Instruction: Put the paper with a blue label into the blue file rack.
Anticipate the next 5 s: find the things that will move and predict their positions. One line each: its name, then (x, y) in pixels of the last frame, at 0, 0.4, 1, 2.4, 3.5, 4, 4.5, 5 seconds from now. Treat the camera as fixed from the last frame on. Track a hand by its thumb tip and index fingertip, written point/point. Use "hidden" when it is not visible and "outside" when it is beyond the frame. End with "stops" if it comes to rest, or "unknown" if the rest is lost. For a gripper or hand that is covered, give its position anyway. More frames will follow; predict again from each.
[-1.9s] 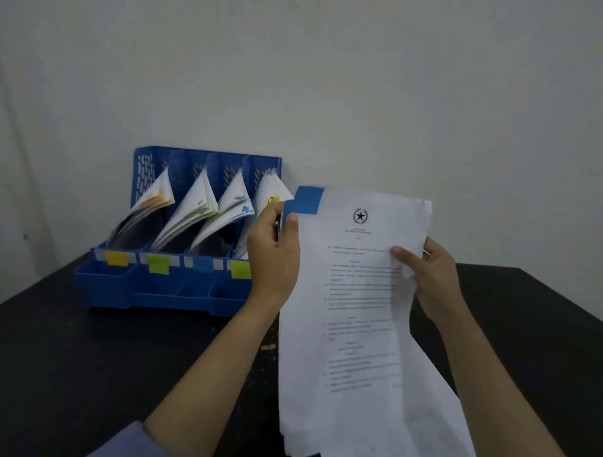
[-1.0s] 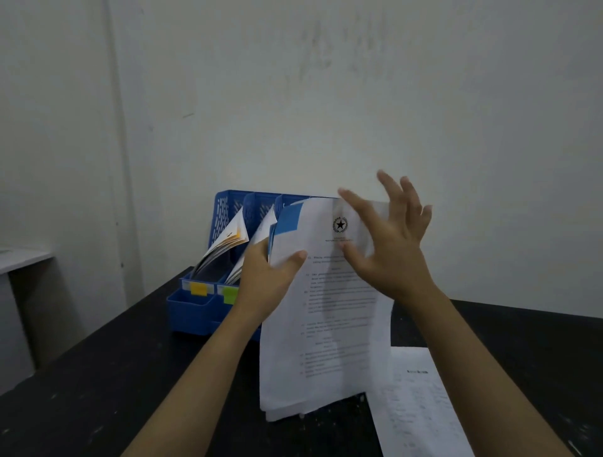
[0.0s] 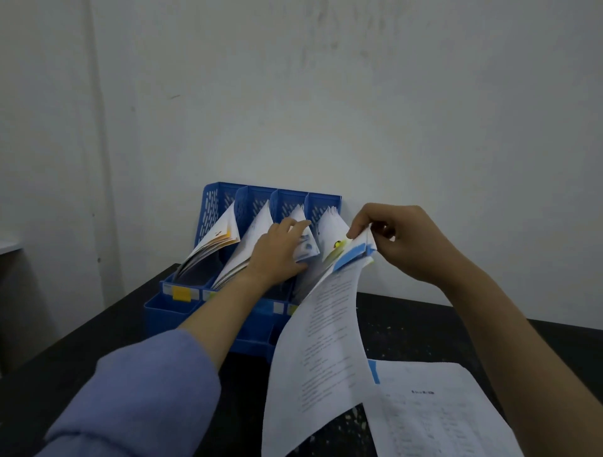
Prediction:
blue-labeled document with star emblem: (318, 344) (310, 305) (242, 228) (268, 220) (264, 234) (264, 243) (266, 243) (267, 248)
left hand: (309, 261)/(308, 220) (273, 223)/(275, 224) (237, 217)/(227, 228) (256, 206)/(242, 224) (248, 209)/(241, 215) (245, 216)/(244, 219) (255, 218)/(263, 197) (270, 222)/(268, 207)
right hand: (368, 233)/(351, 238) (339, 186)/(327, 188) (290, 130)/(278, 130) (236, 245)/(260, 219) unknown

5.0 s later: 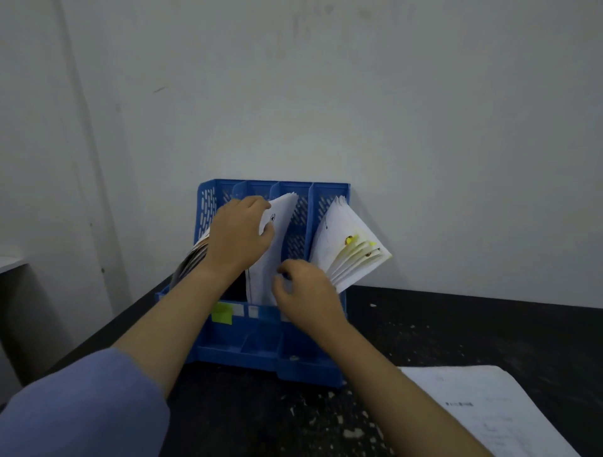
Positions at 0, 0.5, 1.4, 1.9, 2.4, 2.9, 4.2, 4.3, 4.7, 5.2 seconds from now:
blue-labeled document with star emblem: (269, 250) (298, 259) (298, 259) (298, 259) (298, 259) (298, 259) (298, 259) hidden hidden hidden
blue-labeled document with printed tables: (485, 419) (485, 419) (485, 419) outside outside (492, 450) (179, 311) (164, 298) (175, 232) (239, 216)
left hand: (270, 220)/(267, 203) (390, 338)/(394, 327) (377, 376)/(380, 346) (389, 372)/(398, 374) (413, 381)/(412, 367) (414, 329)/(419, 322) (147, 237)/(130, 217) (130, 224)/(107, 202) (130, 169)/(101, 146) (199, 157)/(199, 147)
right hand: (277, 273)/(282, 282) (406, 371)/(395, 351) (410, 382)/(411, 367) (413, 387)/(413, 363) (419, 373)/(431, 364) (469, 303)/(511, 259) (301, 191)/(311, 207) (295, 185)/(294, 208) (277, 168)/(261, 202) (279, 210)/(267, 205)

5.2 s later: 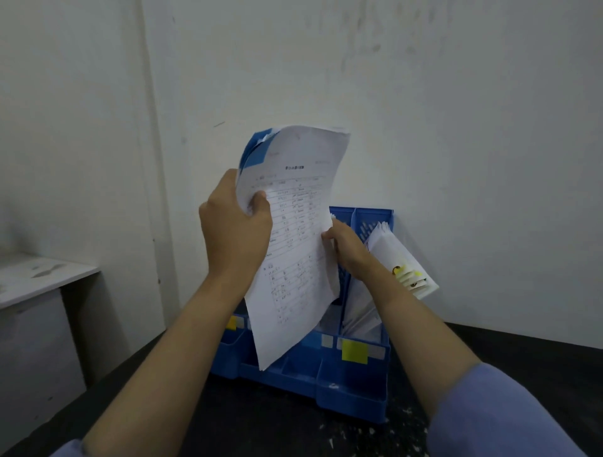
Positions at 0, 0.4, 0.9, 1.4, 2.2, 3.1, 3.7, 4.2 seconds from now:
blue-labeled document with printed tables: (292, 245) (306, 231) (303, 234) (306, 225) (315, 256) (312, 276) (306, 277) (312, 280)
left hand: (256, 189)/(257, 180) (272, 192)/(280, 212) (270, 188)/(277, 199) (272, 192)/(281, 199) (294, 224)/(300, 223) (298, 238)/(294, 234) (292, 240)/(294, 229) (301, 250)/(306, 225)
right hand: (322, 235)/(310, 229) (331, 232)/(336, 233) (327, 227)/(342, 207) (309, 290)/(308, 249) (322, 319)/(315, 327) (314, 252)/(311, 210) (315, 259)/(290, 219) (320, 266)/(313, 221)

